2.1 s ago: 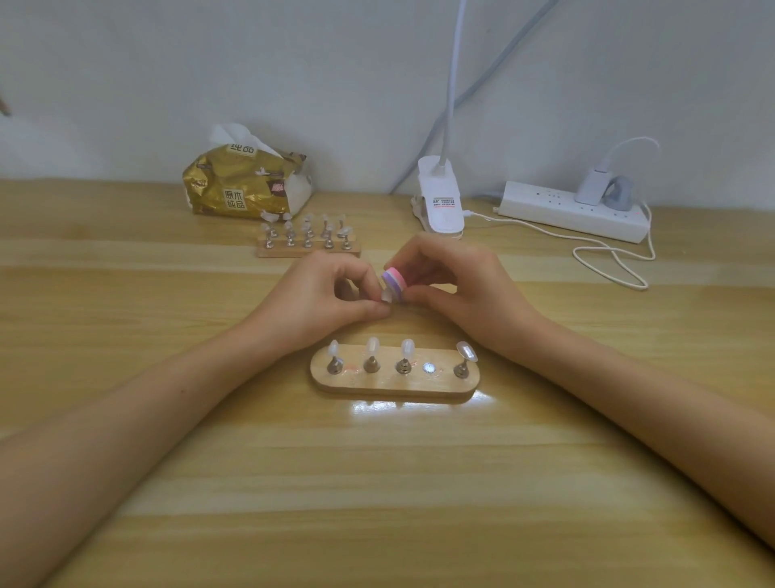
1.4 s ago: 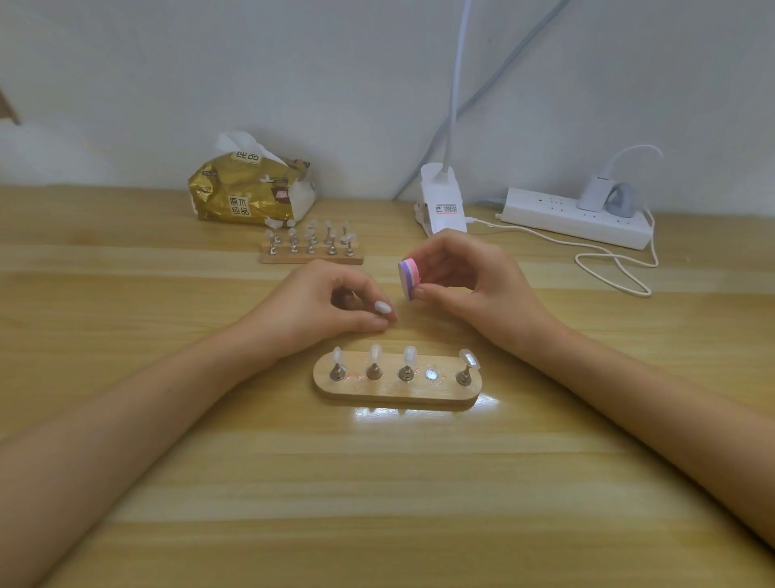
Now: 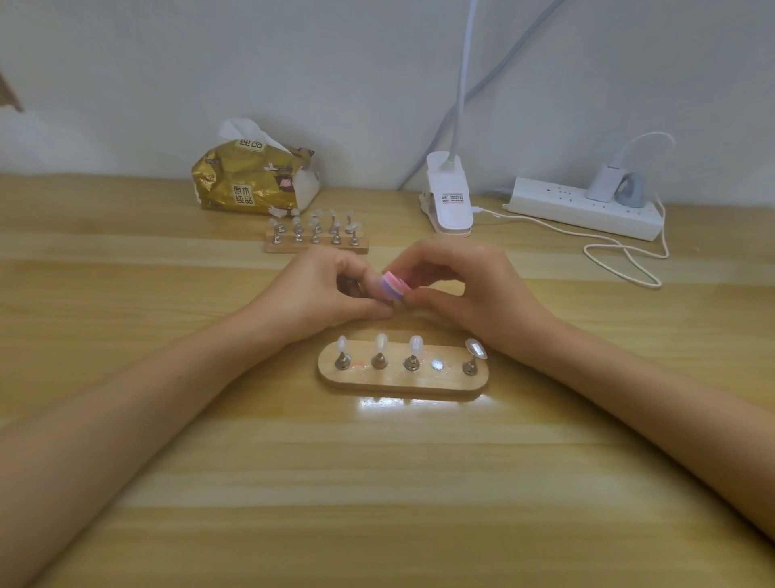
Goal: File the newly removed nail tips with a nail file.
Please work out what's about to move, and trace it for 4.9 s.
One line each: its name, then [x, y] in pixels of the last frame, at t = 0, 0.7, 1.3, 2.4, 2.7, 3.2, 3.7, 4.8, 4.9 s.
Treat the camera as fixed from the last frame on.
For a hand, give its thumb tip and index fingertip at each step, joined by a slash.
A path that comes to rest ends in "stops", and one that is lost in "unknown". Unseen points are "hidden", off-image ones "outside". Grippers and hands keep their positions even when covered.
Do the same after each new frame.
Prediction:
pink and purple nail buffer: [394, 286] [388, 287] [406, 291] [410, 270] [408, 269] [412, 275] [406, 276] [393, 278] [403, 280]
nail tip on metal stand: hidden hidden [388, 295] [442, 350] [439, 356] stops
nail tip on metal stand: [472, 356] [472, 356] [472, 356] [472, 356] [477, 364] [384, 265] [389, 298] [395, 299] [397, 299]
left hand: [395, 314]/[391, 304] [394, 316]/[391, 305] [397, 313]/[389, 306] [475, 366]/[464, 344] [490, 356]/[482, 350] [391, 271]/[385, 264] [393, 310]/[387, 303] [405, 316]/[397, 301] [404, 316]/[396, 302]
right hand: [403, 295]/[395, 280] [399, 293]/[393, 281] [411, 295]/[403, 284] [421, 284]/[414, 268] [421, 287]/[412, 270] [419, 286]/[414, 270] [406, 286]/[414, 268] [400, 287]/[399, 274] [407, 291]/[404, 272]

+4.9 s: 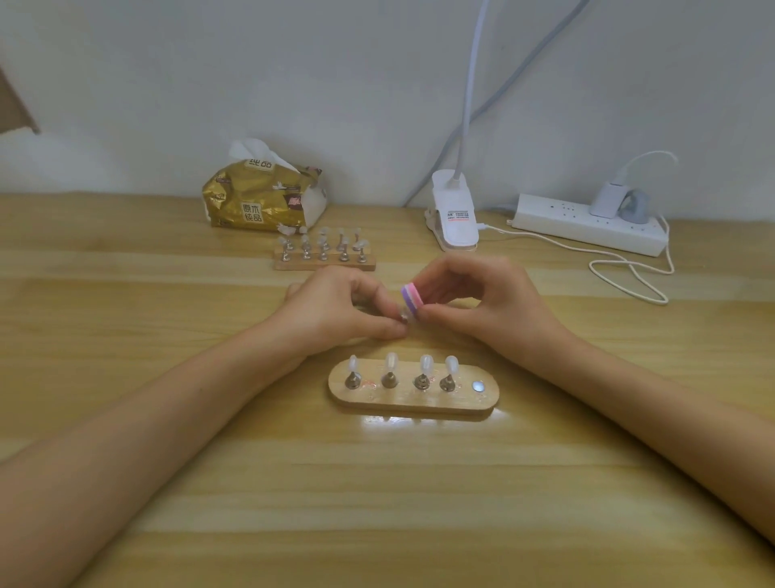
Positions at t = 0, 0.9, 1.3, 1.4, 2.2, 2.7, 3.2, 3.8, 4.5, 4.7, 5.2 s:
pink and purple nail buffer: [412, 298] [411, 302] [403, 298] [411, 303] [403, 301] [404, 295] [404, 297] [420, 282] [422, 280] [418, 286] [410, 294]
left hand: [413, 333]/[405, 319] [416, 330]/[405, 317] [418, 331]/[409, 318] [419, 330]/[407, 319] [419, 330]/[407, 319] [417, 330]/[406, 320] [417, 328]/[404, 320] [420, 324]/[413, 310] [415, 322]/[404, 315] [411, 310]/[401, 307] [408, 319]/[398, 313]
right hand: [416, 309]/[413, 290] [413, 314]/[414, 298] [409, 305]/[413, 295] [411, 308]/[416, 298] [409, 305]/[416, 298] [413, 310]/[411, 292] [414, 308]/[408, 293] [426, 293]/[420, 276] [424, 289]/[424, 271] [415, 288]/[420, 278] [410, 292]/[408, 286]

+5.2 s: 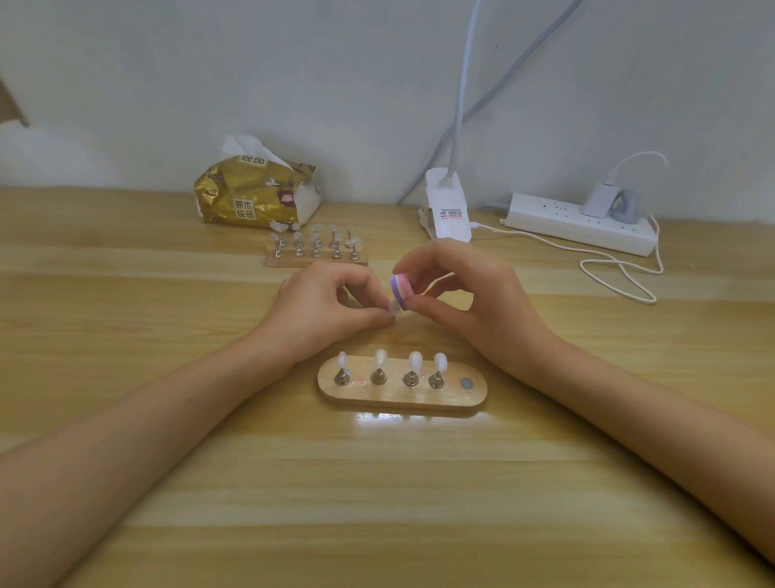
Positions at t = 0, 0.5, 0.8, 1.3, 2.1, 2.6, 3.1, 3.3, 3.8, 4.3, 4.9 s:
right hand: [401, 290]/[398, 283] [402, 298]/[400, 292] [399, 297]/[399, 294] [398, 297]/[398, 297] [399, 300]/[397, 295] [407, 299]/[396, 290] [410, 296]/[398, 287] [404, 296]/[397, 293] [407, 298]/[397, 291] [408, 309]/[397, 295] [410, 297]/[410, 292]

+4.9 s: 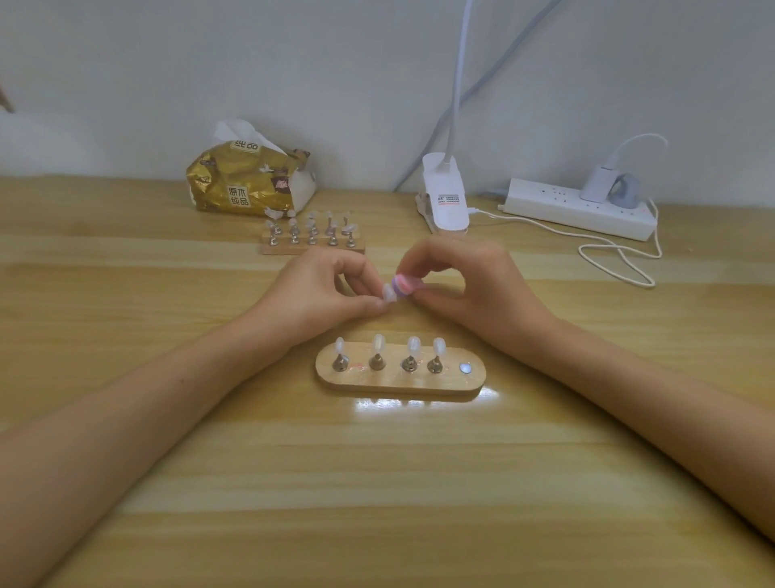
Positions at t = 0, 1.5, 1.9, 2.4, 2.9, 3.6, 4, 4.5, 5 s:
pink and purple nail buffer: [406, 284] [399, 286] [398, 285] [406, 279] [395, 287] [394, 283] [392, 284] [416, 262] [393, 286]
nail tip on metal stand: [389, 293] [389, 296] [386, 298] [382, 299] [384, 310] [385, 308] [385, 307] [385, 297] [388, 303]
left hand: [396, 307]/[390, 301] [396, 308]/[388, 303] [396, 306]/[388, 301] [384, 322]/[387, 302] [389, 315]/[387, 307] [388, 316]/[384, 310] [386, 316]/[383, 310] [397, 311]/[396, 301] [396, 310]/[381, 301]
right hand: [407, 283]/[408, 277] [404, 286]/[402, 277] [403, 283]/[401, 279] [408, 280]/[406, 270] [407, 295]/[397, 276] [403, 291]/[395, 274] [403, 291]/[392, 276] [414, 261]/[407, 252] [394, 285]/[394, 280]

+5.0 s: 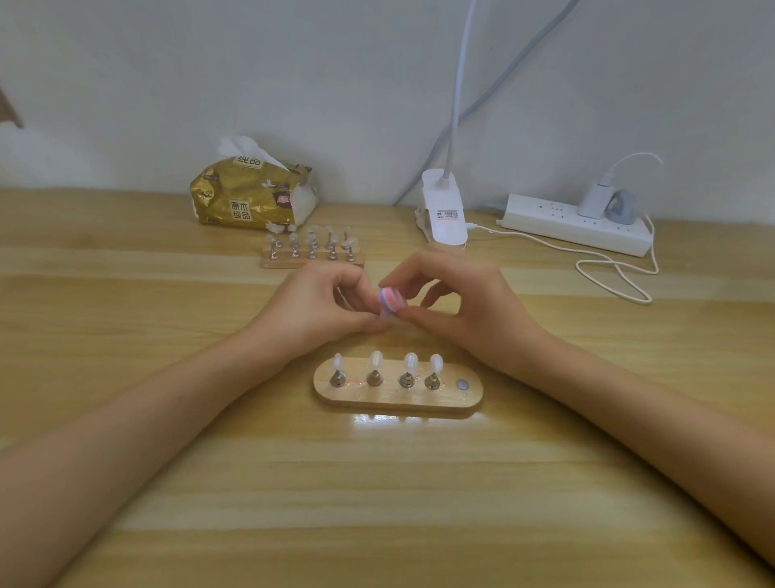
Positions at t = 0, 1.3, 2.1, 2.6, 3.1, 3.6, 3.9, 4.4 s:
pink and purple nail buffer: [391, 301] [388, 304] [426, 285] [434, 281] stops
nail tip on metal stand: [386, 318] hidden [382, 300] [379, 298] [381, 299] [415, 300] [466, 361] [465, 379]
left hand: [394, 325]/[379, 315] [401, 326]/[378, 315] [395, 309]/[386, 302] [381, 310]/[377, 297] [377, 312]/[379, 294] [384, 323]/[385, 297] [385, 327]/[391, 317] [387, 329]/[393, 321]
right hand: [392, 300]/[392, 296] [393, 301]/[395, 300] [423, 297]/[416, 270] [431, 285]/[428, 270] [392, 325]/[384, 289] [415, 303]/[416, 292] [467, 361]/[472, 354] [449, 426]/[443, 373]

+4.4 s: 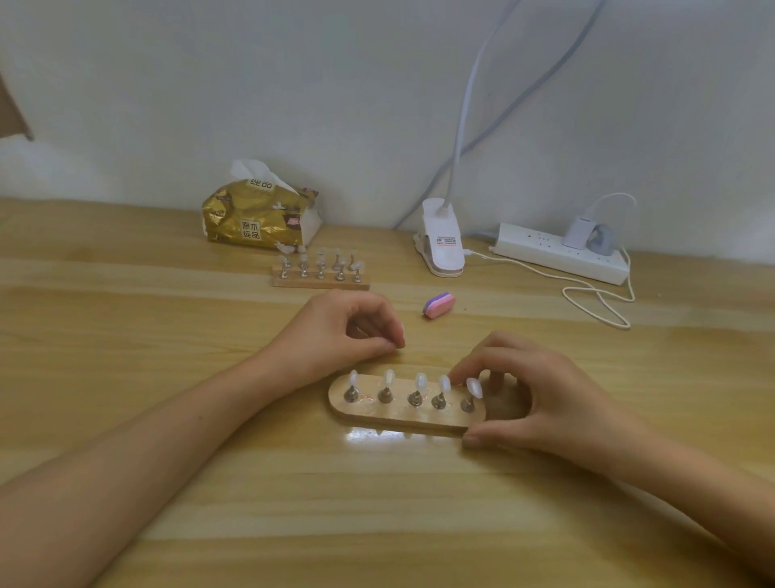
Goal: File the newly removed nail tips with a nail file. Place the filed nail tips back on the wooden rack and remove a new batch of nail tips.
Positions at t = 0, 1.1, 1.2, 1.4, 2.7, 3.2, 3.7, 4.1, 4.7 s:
oval wooden nail rack: [407, 404] outside outside outside outside hidden hidden hidden hidden
rectangular wooden nail rack: [320, 281] [320, 281] [320, 281] [320, 281] [320, 281] [320, 281] [320, 280] [386, 343] [414, 360]
small nail tip on metal stand: [285, 270] [285, 270] [285, 270] [285, 270] [285, 270] [285, 270] [285, 270] [285, 270] [358, 342]
left hand: [395, 347]/[402, 340] [668, 337]/[679, 341] [669, 336]/[680, 339] [649, 343]/[664, 347] [671, 322]/[670, 328] [458, 302]/[457, 316] [284, 292]/[274, 275] [337, 354]/[327, 337] [362, 348]/[363, 342]
right hand: [456, 439]/[451, 390] outside outside outside [708, 303]/[704, 307] [452, 305]/[444, 292] [359, 284]/[366, 275] [435, 349]/[431, 333] [447, 312]/[447, 306]

